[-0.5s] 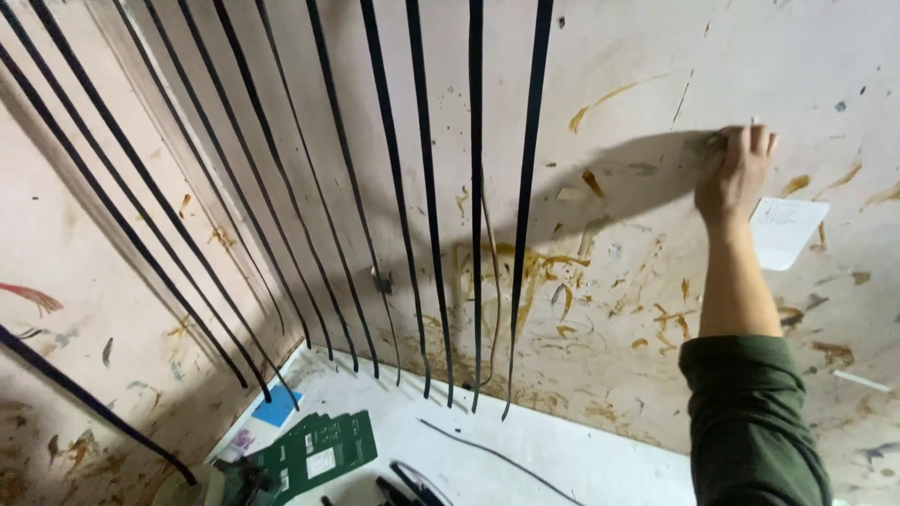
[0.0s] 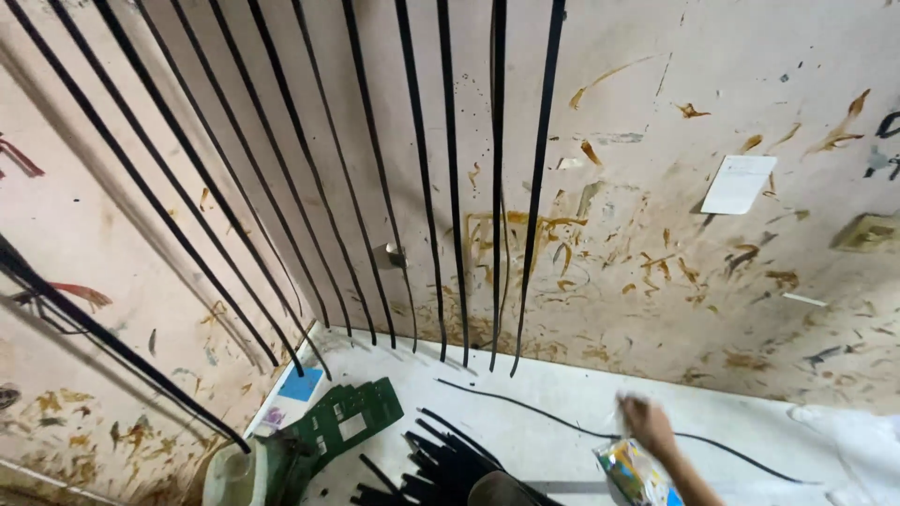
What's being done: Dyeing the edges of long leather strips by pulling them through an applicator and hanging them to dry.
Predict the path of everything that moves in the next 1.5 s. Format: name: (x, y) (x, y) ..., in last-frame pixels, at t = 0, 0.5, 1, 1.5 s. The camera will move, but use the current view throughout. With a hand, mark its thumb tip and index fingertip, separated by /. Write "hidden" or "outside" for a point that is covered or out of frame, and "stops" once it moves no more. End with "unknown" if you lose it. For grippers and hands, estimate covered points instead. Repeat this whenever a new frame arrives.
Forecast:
right hand: (620, 398)/(625, 416) outside outside outside

